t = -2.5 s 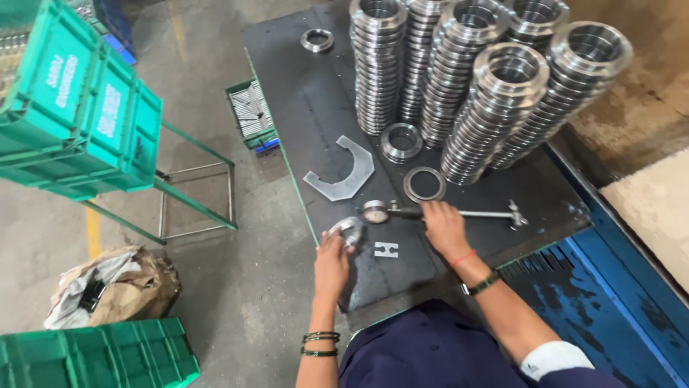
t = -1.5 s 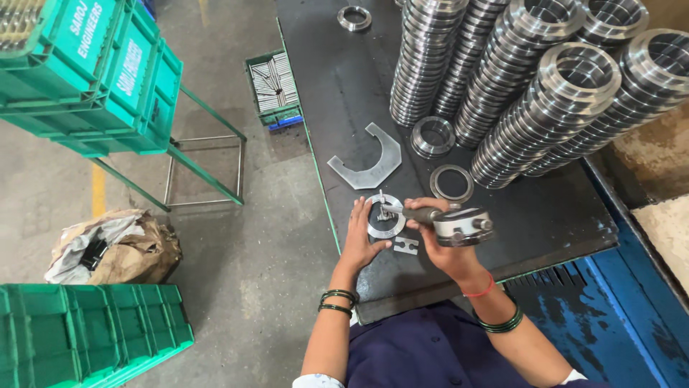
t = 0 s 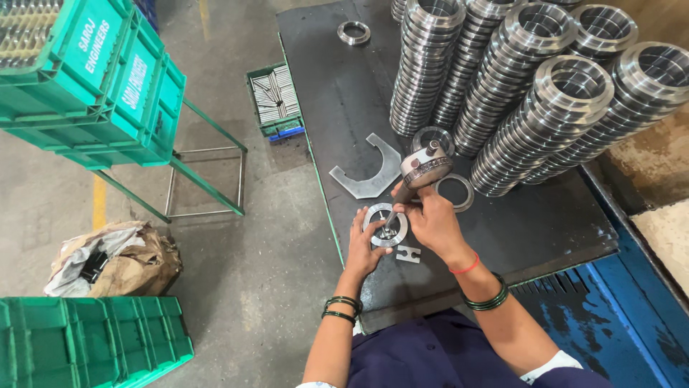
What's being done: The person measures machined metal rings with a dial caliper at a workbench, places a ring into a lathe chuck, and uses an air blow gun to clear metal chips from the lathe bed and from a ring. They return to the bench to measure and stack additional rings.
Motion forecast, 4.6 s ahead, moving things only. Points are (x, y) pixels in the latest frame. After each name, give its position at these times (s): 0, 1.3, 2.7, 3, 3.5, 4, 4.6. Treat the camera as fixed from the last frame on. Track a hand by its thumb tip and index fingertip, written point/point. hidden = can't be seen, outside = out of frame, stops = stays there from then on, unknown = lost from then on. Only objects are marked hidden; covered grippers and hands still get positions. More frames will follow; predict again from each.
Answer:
machined steel ring: (385, 225) (385, 223) (393, 221) (393, 220) (389, 222) (345, 253) (368, 251)
dial bore gauge: (407, 192) (439, 203) (422, 185) (422, 186) (452, 193) (452, 222) (454, 221)
left hand: (392, 253)/(384, 221) (375, 219)/(366, 205) (396, 248)/(391, 215) (396, 247)/(390, 217) (392, 238)/(384, 229) (326, 242)/(338, 258) (347, 236)/(359, 254)
right hand: (399, 204)/(399, 191) (424, 210)/(423, 198) (413, 197)/(415, 181) (417, 200)/(414, 184) (458, 208)/(463, 196) (433, 220)/(434, 205) (414, 240)/(408, 240)

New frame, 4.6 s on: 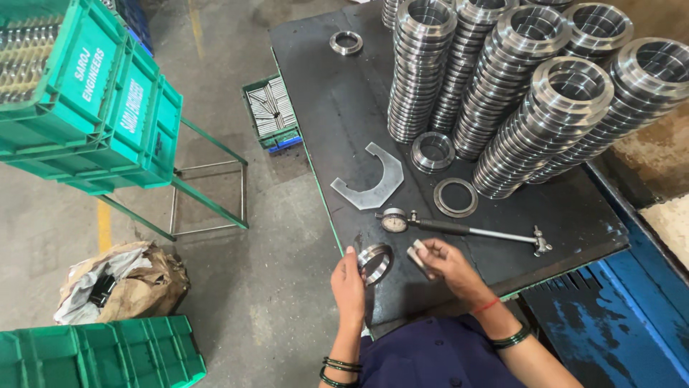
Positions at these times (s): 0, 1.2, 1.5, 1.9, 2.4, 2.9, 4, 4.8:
machined steel ring: (372, 264) (410, 281) (389, 282) (404, 287) (411, 301) (401, 288) (414, 284) (414, 266)
small H-shaped metal gauge: (420, 257) (430, 273) (489, 254) (435, 278) (433, 289) (435, 277) (429, 274) (441, 275)
left hand: (350, 251)/(364, 268) (399, 260)/(398, 277) (373, 259)/(375, 273) (381, 264)/(383, 286) (405, 276)/(413, 306) (381, 269)/(383, 300) (403, 257)/(414, 288) (415, 262)/(413, 279)
right hand: (418, 250)/(412, 249) (428, 252)/(423, 256) (489, 235)/(477, 239) (433, 261)/(429, 267) (432, 268)/(430, 269) (436, 254)/(430, 261) (429, 251)/(422, 253) (453, 255)/(448, 256)

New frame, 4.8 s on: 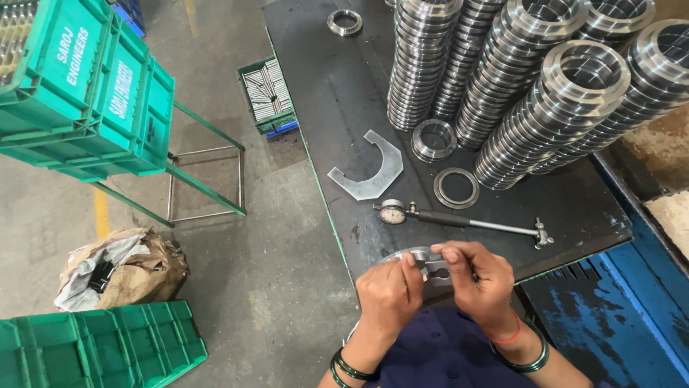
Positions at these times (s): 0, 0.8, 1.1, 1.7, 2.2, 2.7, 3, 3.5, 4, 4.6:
machined steel ring: (409, 260) (395, 265) (407, 278) (365, 274) (392, 273) (362, 261) (363, 253) (370, 259) (388, 271) (401, 278)
small H-shaped metal gauge: (437, 269) (486, 247) (441, 263) (447, 254) (431, 267) (416, 250) (419, 251) (423, 254) (411, 254) (427, 275)
left hand: (411, 256)/(408, 273) (364, 249)/(379, 275) (367, 260)/(385, 290) (310, 263)/(334, 294) (339, 257)/(359, 291) (316, 252)/(337, 278) (324, 245)/(345, 273) (338, 248)/(356, 273) (367, 253)/(382, 281) (379, 261)/(379, 285)
right hand: (449, 249)/(444, 250) (507, 218)/(495, 220) (447, 233)/(436, 239) (460, 222)/(443, 231) (436, 239)/(419, 250) (411, 248)/(413, 236) (412, 256)/(407, 239) (419, 250)/(419, 239) (413, 241)/(419, 234) (421, 241)/(430, 258)

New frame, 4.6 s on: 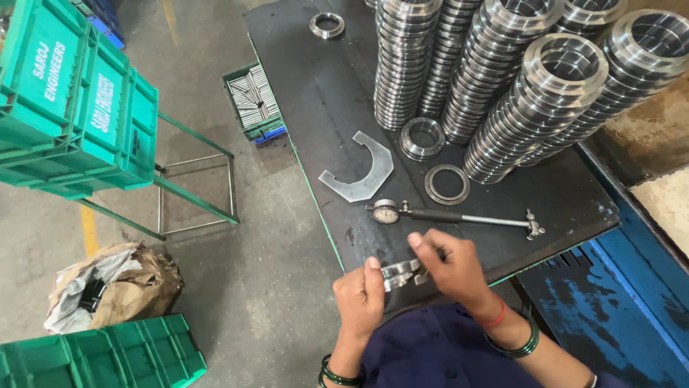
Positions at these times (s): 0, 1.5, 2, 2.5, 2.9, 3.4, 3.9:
machined steel ring: (396, 276) (406, 278) (388, 272) (371, 267) (369, 253) (409, 170) (423, 131)
small H-shaped metal gauge: (421, 271) (433, 269) (422, 261) (405, 248) (398, 232) stops
left hand: (373, 260)/(375, 284) (392, 256)/(388, 279) (352, 257)/(366, 284) (335, 253)/(346, 279) (334, 244)/(351, 270) (336, 239)/(342, 232) (328, 251)/(331, 245)
right hand: (413, 237)/(423, 254) (426, 246)/(433, 255) (420, 236)/(422, 253) (402, 240)/(401, 240) (405, 274)/(384, 266) (418, 190)/(418, 181) (418, 148)/(418, 136)

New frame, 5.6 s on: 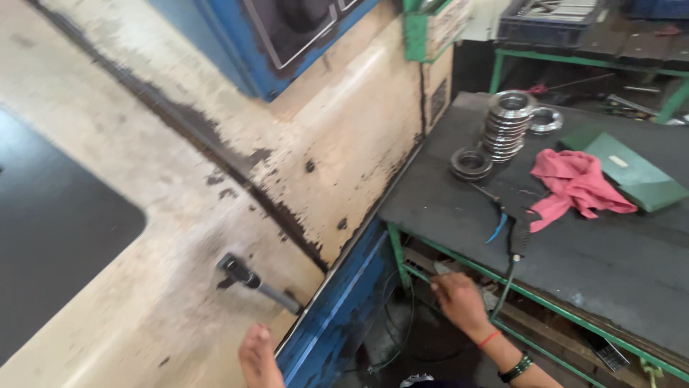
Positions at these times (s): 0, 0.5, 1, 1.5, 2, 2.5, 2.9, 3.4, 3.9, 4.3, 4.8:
air blow gun with blue trigger: (512, 223) (512, 223) (512, 223) (512, 223) (519, 228) (545, 228) (554, 228) stops
left hand: (257, 325)/(256, 325) (231, 269)/(252, 280) stops
right hand: (436, 288)/(434, 281) (517, 279)/(519, 271) (526, 294)/(534, 283) (523, 267)/(536, 254) (503, 234)/(537, 228) (531, 231)/(561, 230) (543, 227)/(571, 225) (541, 233)/(570, 230) stops

